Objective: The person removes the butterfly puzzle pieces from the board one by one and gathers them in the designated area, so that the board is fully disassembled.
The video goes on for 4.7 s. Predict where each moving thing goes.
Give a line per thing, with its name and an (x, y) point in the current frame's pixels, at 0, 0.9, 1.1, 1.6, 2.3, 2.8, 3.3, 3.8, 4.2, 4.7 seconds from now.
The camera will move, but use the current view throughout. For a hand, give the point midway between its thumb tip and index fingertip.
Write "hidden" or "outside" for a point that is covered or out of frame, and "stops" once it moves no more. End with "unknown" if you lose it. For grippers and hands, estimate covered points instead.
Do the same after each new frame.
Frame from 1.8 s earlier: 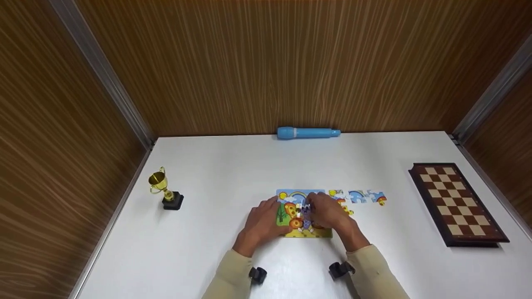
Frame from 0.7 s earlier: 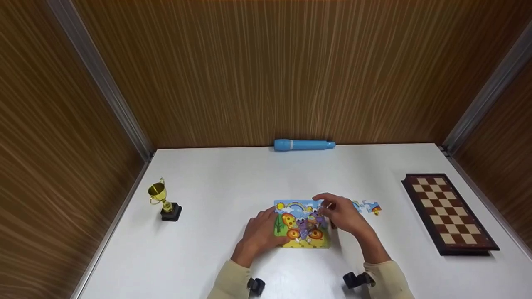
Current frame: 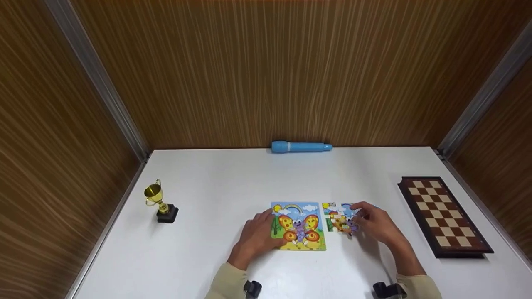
right hand: (356, 212) (362, 218) (361, 216) (337, 217) (315, 224) (314, 223) (316, 223) (318, 223) (319, 227) (318, 229)

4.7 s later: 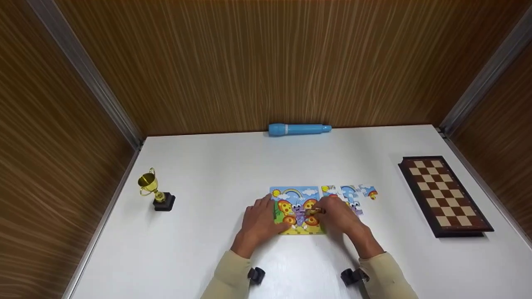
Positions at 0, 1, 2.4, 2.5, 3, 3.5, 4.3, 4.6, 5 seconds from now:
puzzle piece with yellow upper wing: (313, 208) (339, 199) (374, 204) stops
right hand: (317, 212) (344, 193) (382, 199) (381, 199) (363, 199) (323, 210) (291, 220) stops

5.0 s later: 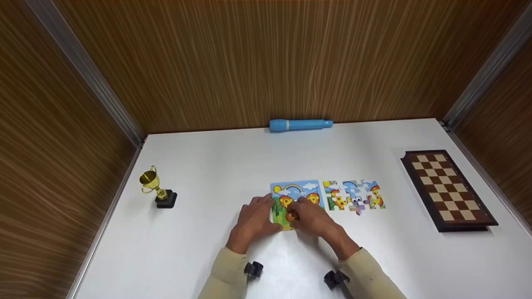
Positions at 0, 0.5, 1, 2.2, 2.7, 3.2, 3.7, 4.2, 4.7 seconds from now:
green grass corner puzzle piece: (283, 221) (283, 220) (283, 219) (329, 218) (340, 223) (340, 223) hidden hidden hidden
right hand: (293, 215) (293, 215) (295, 211) (333, 209) (346, 212) (345, 211) (318, 211) (308, 216) (308, 215)

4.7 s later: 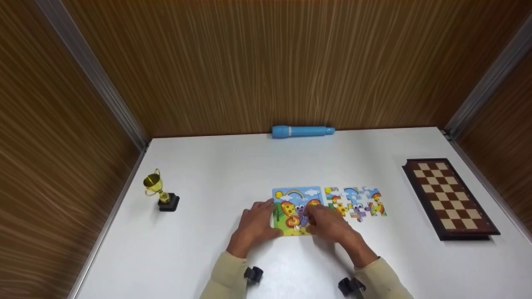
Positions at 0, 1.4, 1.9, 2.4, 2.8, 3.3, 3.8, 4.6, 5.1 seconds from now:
puzzle piece with purple butterfly body: (300, 225) (315, 212) (334, 207) (352, 218) (359, 224) stops
right hand: (309, 221) (326, 207) (343, 202) (364, 211) (371, 217) (371, 219) (356, 214) (324, 216) (317, 221)

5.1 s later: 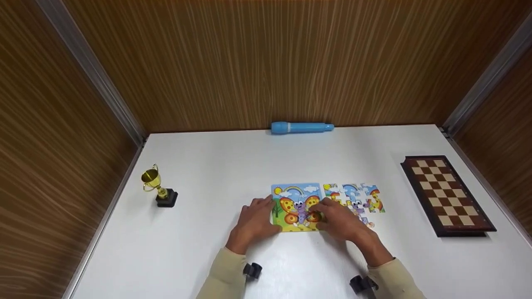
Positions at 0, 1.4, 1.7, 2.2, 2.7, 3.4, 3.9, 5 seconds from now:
corner puzzle piece with orange wing: (316, 221) (320, 218) (335, 216) (356, 218) (371, 216) (378, 218) (384, 217) (383, 222)
right hand: (317, 217) (325, 209) (335, 206) (358, 205) (374, 206) (380, 206) (387, 204) (385, 210)

